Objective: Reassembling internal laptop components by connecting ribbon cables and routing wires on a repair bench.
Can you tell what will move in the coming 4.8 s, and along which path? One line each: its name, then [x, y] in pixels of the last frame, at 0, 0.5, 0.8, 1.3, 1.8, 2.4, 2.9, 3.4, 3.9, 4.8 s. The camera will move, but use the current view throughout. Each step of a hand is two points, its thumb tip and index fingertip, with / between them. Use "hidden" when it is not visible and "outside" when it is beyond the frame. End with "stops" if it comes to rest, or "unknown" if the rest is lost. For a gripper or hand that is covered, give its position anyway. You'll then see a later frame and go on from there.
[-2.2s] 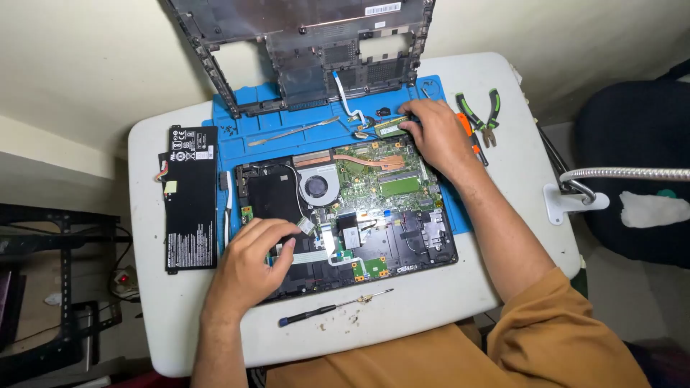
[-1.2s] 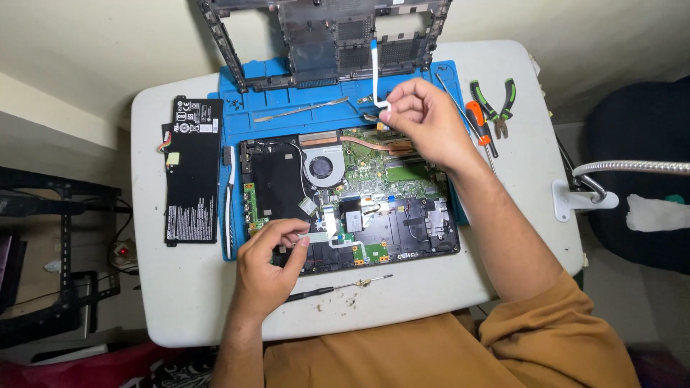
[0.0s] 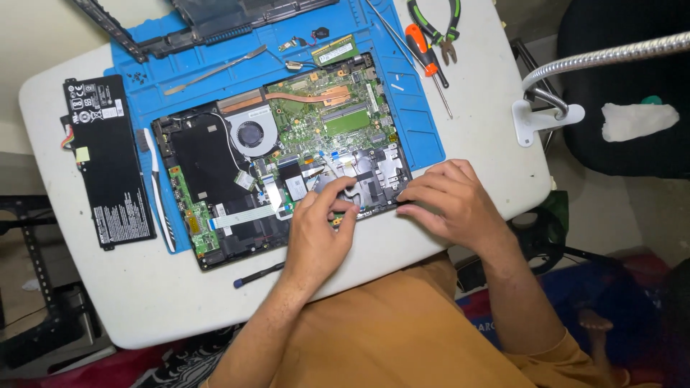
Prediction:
white ribbon cable with blue tip: [350, 190] [351, 188] [348, 182] [344, 175] [344, 177] [338, 172] [349, 189] [347, 191] [346, 191] [336, 187]
precision screwdriver with blue cap: [264, 273] [264, 273] [264, 273] [264, 273] [264, 273] [264, 273] [264, 273] [264, 273] [264, 273] [280, 269]
left hand: [354, 212]/[355, 184] [362, 214]/[360, 194] [364, 213]/[361, 195] [369, 215]/[370, 202] [374, 216]/[373, 200] [376, 214]/[371, 199] [365, 221]/[367, 222] [364, 221]/[366, 219] [361, 226]/[363, 220] [283, 273]/[283, 272]
right hand: [396, 208]/[400, 200] [386, 213]/[390, 205] [382, 211]/[387, 205] [382, 209]/[387, 204] [383, 213]/[389, 205] [387, 210]/[386, 212] [385, 208]/[386, 213] [386, 209]/[389, 212] [385, 210]/[388, 212] [363, 231]/[360, 231]

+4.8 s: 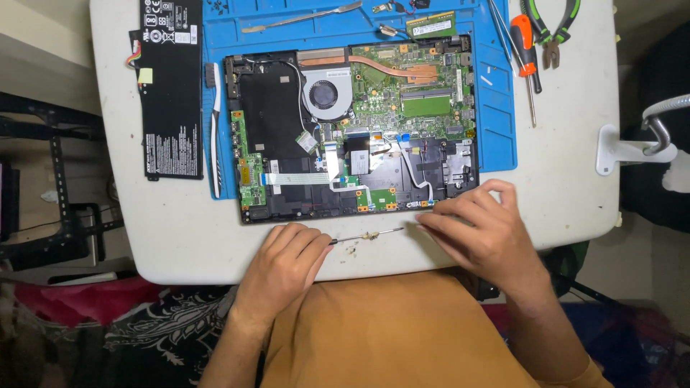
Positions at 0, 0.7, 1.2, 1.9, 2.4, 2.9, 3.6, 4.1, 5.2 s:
precision screwdriver with blue cap: [337, 240] [345, 234] [335, 224] [330, 220] [343, 218] [333, 219] [287, 249] [355, 228] [460, 195]
left hand: [329, 244]/[329, 244] [330, 237]/[334, 239] [322, 234]/[330, 230] [327, 232]/[321, 228] [329, 232]/[326, 226] [294, 237]/[322, 232] [318, 232]/[315, 235] [328, 222]/[327, 220] [412, 188]/[407, 189]
right hand: [425, 221]/[423, 221] [397, 227]/[387, 226] [389, 223]/[388, 216] [435, 185]/[427, 190] [434, 187]/[427, 191] [426, 184]/[418, 185] [438, 186]/[430, 186] [472, 198]/[467, 190] [439, 210]/[435, 208]

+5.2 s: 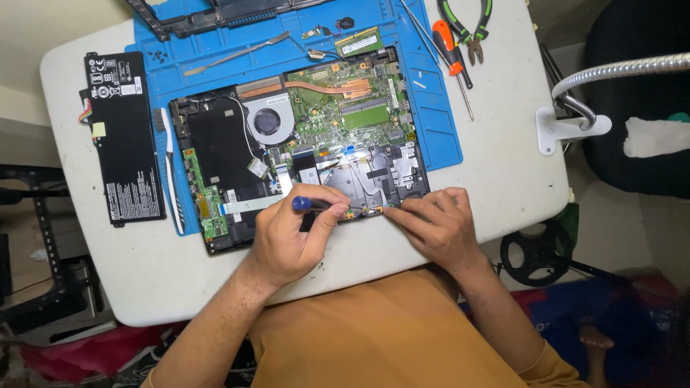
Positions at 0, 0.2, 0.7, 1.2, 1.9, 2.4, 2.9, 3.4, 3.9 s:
precision screwdriver with blue cap: [332, 206] [332, 206] [336, 208] [374, 221] hidden hidden hidden hidden hidden
left hand: [342, 199]/[338, 201] [344, 198]/[341, 202] [348, 203]/[345, 202] [374, 216]/[386, 214] [403, 206]/[397, 223] [410, 219]/[415, 226] [407, 219]/[405, 229] [421, 203]/[406, 224] [388, 196]/[378, 221]
right hand: [390, 213]/[386, 211] [390, 212]/[386, 211] [391, 212]/[387, 211] [390, 213]/[391, 216] [403, 219]/[425, 236] [401, 219]/[419, 229] [397, 223]/[423, 233] [394, 218]/[409, 226] [397, 219]/[403, 223]

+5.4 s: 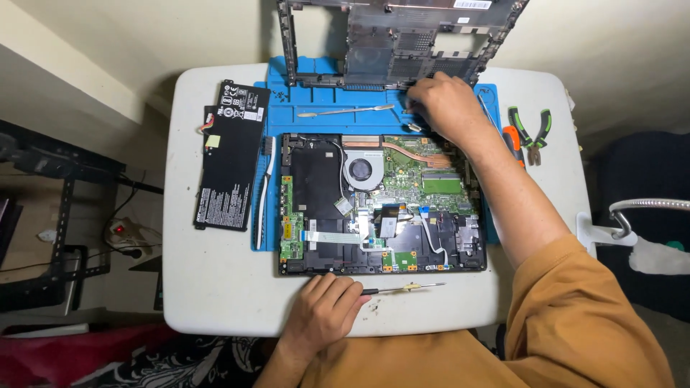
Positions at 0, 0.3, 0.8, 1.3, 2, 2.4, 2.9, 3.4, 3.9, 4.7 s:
precision screwdriver with blue cap: [379, 291] [361, 284] [288, 147] [312, 145] [316, 143] [315, 143] [316, 138] [293, 149] [333, 212] [340, 225]
tiny circuit board: hidden [375, 112] [312, 152] [313, 151] [314, 149] stops
left hand: [369, 294]/[358, 292] [352, 296]/[348, 289] [294, 165]/[288, 150] [303, 156]/[305, 156] [307, 149]/[309, 148] [304, 148]/[308, 145] [303, 146]/[305, 145] [271, 172]/[272, 157] [309, 228]/[317, 216] [328, 239]/[333, 227]
right hand: [413, 106]/[414, 107] [381, 121]/[375, 113] [317, 154]/[318, 141] [325, 157]/[330, 139] [322, 151]/[323, 142] [320, 153]/[322, 143] [321, 152]/[322, 145] [352, 134]/[358, 124] [369, 201]/[372, 191] [377, 207]/[372, 203]

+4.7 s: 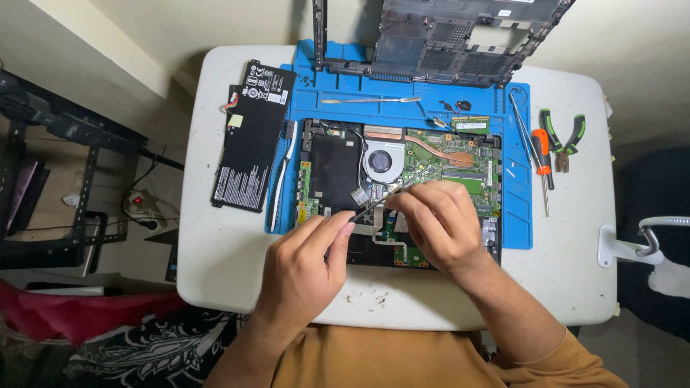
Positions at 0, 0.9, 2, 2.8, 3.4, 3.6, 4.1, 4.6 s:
precision screwdriver with blue cap: [359, 213] [361, 225] [362, 238] [289, 134] [313, 131] [321, 131] [338, 129] [333, 121]
left hand: [346, 226]/[351, 215] [344, 234]/[351, 225] [344, 245]/[352, 237] [266, 131]/[278, 129] [302, 102]/[302, 111] [303, 102]/[301, 111] [319, 87]/[307, 108] [331, 118]/[290, 94]
right hand: [399, 199]/[394, 194] [455, 202]/[450, 207] [448, 196]/[484, 180] [450, 175]/[464, 171] [458, 176]/[473, 171] [458, 176]/[473, 171] [466, 177]/[483, 167] [489, 186]/[488, 177]

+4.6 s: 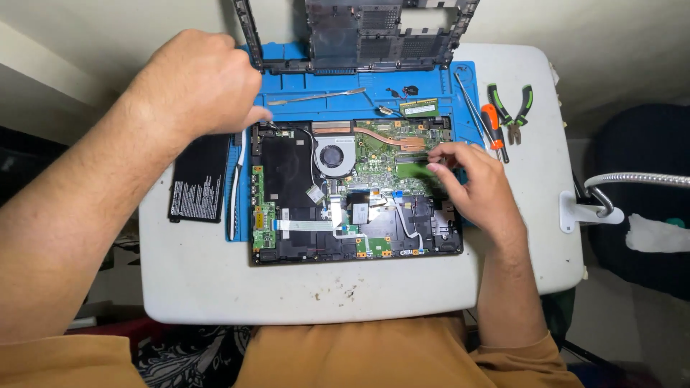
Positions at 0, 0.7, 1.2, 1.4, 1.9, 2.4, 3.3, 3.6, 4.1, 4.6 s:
precision screwdriver with blue cap: [268, 122] [265, 111] [269, 110] [268, 113] [261, 111] [327, 251] [357, 270] stops
left hand: [267, 119]/[221, 99] [235, 83]/[252, 105] [247, 103]/[239, 104] [260, 96]/[213, 90] [252, 104]/[197, 96] [316, 253]/[319, 249] [357, 213]/[348, 202] [350, 209]/[343, 205] [350, 209]/[353, 199] [349, 209]/[352, 199]
right hand: [432, 166]/[431, 157] [410, 215]/[420, 197] [395, 231]/[413, 214] [394, 227]/[414, 214] [388, 215]/[401, 206] [417, 199]/[420, 187] [366, 206]/[375, 191] [360, 204]/[368, 186] [372, 190]/[374, 186] [372, 189]/[370, 188]

